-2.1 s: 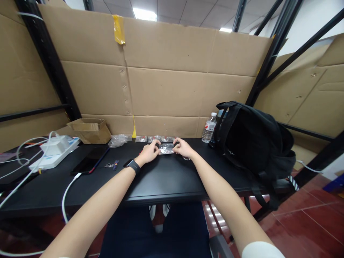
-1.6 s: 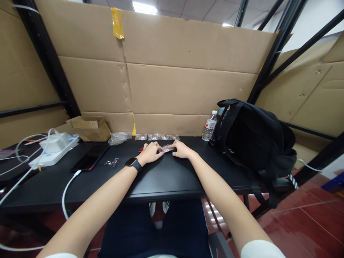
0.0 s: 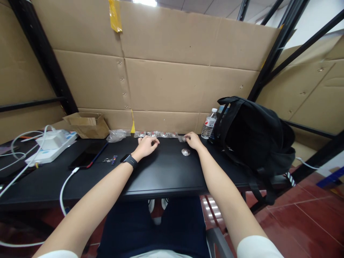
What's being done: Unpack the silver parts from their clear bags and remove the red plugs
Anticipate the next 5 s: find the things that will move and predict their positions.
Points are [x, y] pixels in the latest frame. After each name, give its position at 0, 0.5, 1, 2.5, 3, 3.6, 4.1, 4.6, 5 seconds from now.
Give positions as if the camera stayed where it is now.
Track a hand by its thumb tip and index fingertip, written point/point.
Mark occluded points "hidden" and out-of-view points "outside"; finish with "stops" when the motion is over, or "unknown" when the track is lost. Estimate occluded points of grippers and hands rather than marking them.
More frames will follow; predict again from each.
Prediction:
silver disc: [185, 152] [185, 152] [185, 151] [165, 139] stops
small red plug: hidden hidden [144, 147] [162, 141] [161, 141] [163, 140] stops
left hand: [157, 144]/[159, 144] [150, 140]/[152, 142] [145, 146]/[145, 145] [162, 142]/[162, 142] [162, 141]/[162, 142] [163, 140]/[163, 141] [163, 142]/[164, 143] stops
right hand: [187, 138]/[184, 137] [187, 142]/[181, 136] [186, 157]/[183, 149] [165, 145]/[165, 136] [163, 146]/[165, 138] [164, 145]/[166, 139] [164, 145]/[167, 142] stops

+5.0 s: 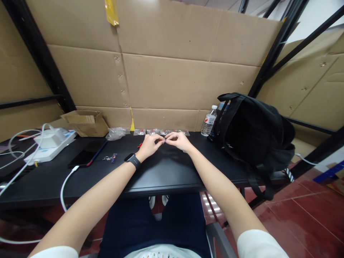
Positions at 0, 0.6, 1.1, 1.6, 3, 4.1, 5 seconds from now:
silver disc: [165, 140] [162, 144] [165, 152] stops
silver disc: hidden hidden [186, 150] [185, 149] [163, 139] stops
small red plug: [164, 140] [165, 144] [166, 151] stops
small red plug: hidden hidden hidden [144, 145] [161, 142] stops
left hand: [163, 141]/[164, 143] [166, 148]/[167, 145] [146, 137]/[148, 137] [144, 147]/[143, 146] [161, 144]/[160, 142] [160, 141]/[161, 143] [160, 140]/[162, 140]
right hand: [166, 142]/[166, 142] [167, 144]/[167, 144] [179, 144]/[179, 144] [185, 154]/[183, 148] [163, 147]/[163, 137] [160, 146]/[164, 141] [164, 143]/[164, 145]

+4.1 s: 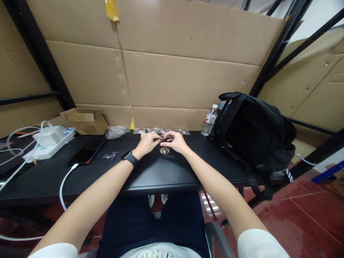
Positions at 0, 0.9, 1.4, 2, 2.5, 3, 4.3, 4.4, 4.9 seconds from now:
silver disc: [165, 150] [165, 150] [165, 150] [165, 150] [163, 141] [165, 142] stops
silver disc: [162, 138] [162, 139] [160, 145] [159, 145] [160, 140] [162, 141] stops
left hand: [161, 140]/[162, 142] [160, 138]/[163, 138] [163, 147]/[163, 145] [158, 144]/[158, 146] [161, 140]/[160, 141] [161, 142]/[161, 141] [159, 146]/[160, 147] [159, 146]/[160, 147] [153, 138]/[153, 139]
right hand: [161, 145]/[164, 139] [164, 142]/[164, 143] [161, 143]/[162, 145] [167, 149]/[166, 150] [162, 140]/[162, 138] [160, 148]/[159, 139] [161, 151]/[160, 141] [161, 151]/[159, 141] [161, 150]/[163, 140]

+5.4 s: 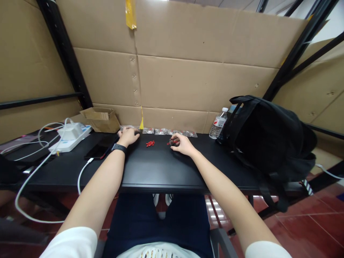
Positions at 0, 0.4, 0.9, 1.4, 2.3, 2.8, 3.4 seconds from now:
silver disc: [175, 142] [182, 137] [187, 137] [186, 145] hidden hidden hidden
silver disc: [173, 142] [180, 137] [186, 137] [185, 145] hidden hidden hidden
small clear plastic bag: [128, 130] [166, 134] [176, 146] [176, 144] [174, 144] [174, 147] [173, 142]
left hand: [139, 135]/[139, 131] [160, 136]/[163, 133] [176, 153]/[179, 150] [175, 155]/[180, 152] [174, 157]/[180, 153] [166, 148]/[174, 143] [167, 144]/[169, 137]
right hand: [172, 148]/[172, 140] [177, 142]/[179, 137] [182, 142]/[182, 137] [185, 153]/[183, 149] [177, 145]/[177, 140] [180, 144]/[178, 142] [179, 143]/[179, 138]

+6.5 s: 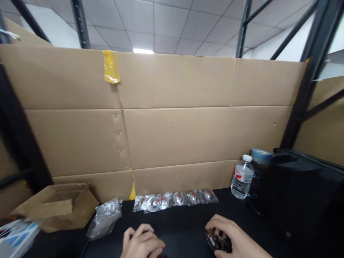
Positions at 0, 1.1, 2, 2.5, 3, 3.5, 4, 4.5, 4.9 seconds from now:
silver disc: [218, 241] outside [186, 256] [188, 251] outside outside outside stops
silver disc: hidden hidden hidden hidden hidden hidden [222, 249] [220, 241] outside
small red plug: [161, 256] hidden outside [188, 257] outside outside outside outside hidden
small red plug: hidden hidden hidden hidden hidden hidden outside [175, 253] [184, 252]
left hand: [163, 250]/[166, 249] outside unknown
right hand: [224, 255]/[206, 234] outside/[186, 255] outside outside outside outside outside/[214, 241] [220, 251]/[211, 236] outside/[191, 245]

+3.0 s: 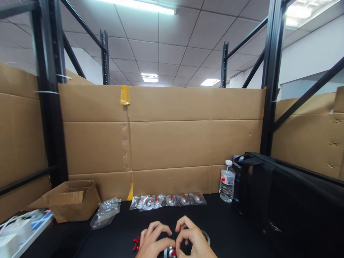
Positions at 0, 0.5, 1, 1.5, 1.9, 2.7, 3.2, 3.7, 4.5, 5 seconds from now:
silver disc: [169, 253] outside outside stops
silver disc: hidden hidden [203, 239] [200, 231] [172, 232] [168, 237] [171, 232] [171, 235] [171, 241] [171, 237]
small red plug: [174, 252] outside outside outside hidden hidden hidden hidden hidden hidden
small red plug: hidden hidden [153, 248] [161, 237] [168, 233] [164, 236] [165, 235] [165, 241] [167, 241] hidden
left hand: [175, 257]/[175, 252] [148, 228]/[150, 228] [154, 242]/[152, 247] [159, 237]/[159, 238] [167, 235]/[168, 233] [165, 236]/[168, 239] [168, 235]/[169, 237] [166, 239]/[168, 241] [169, 239]/[171, 243] [168, 237]/[171, 238]
right hand: [179, 255]/[178, 255] [183, 256]/[183, 257] [208, 257]/[196, 233] [199, 239]/[194, 227] [174, 246]/[172, 222] [168, 253]/[169, 232] [171, 249]/[171, 230] [169, 251]/[172, 229] [170, 253]/[171, 234] [169, 250]/[171, 231]

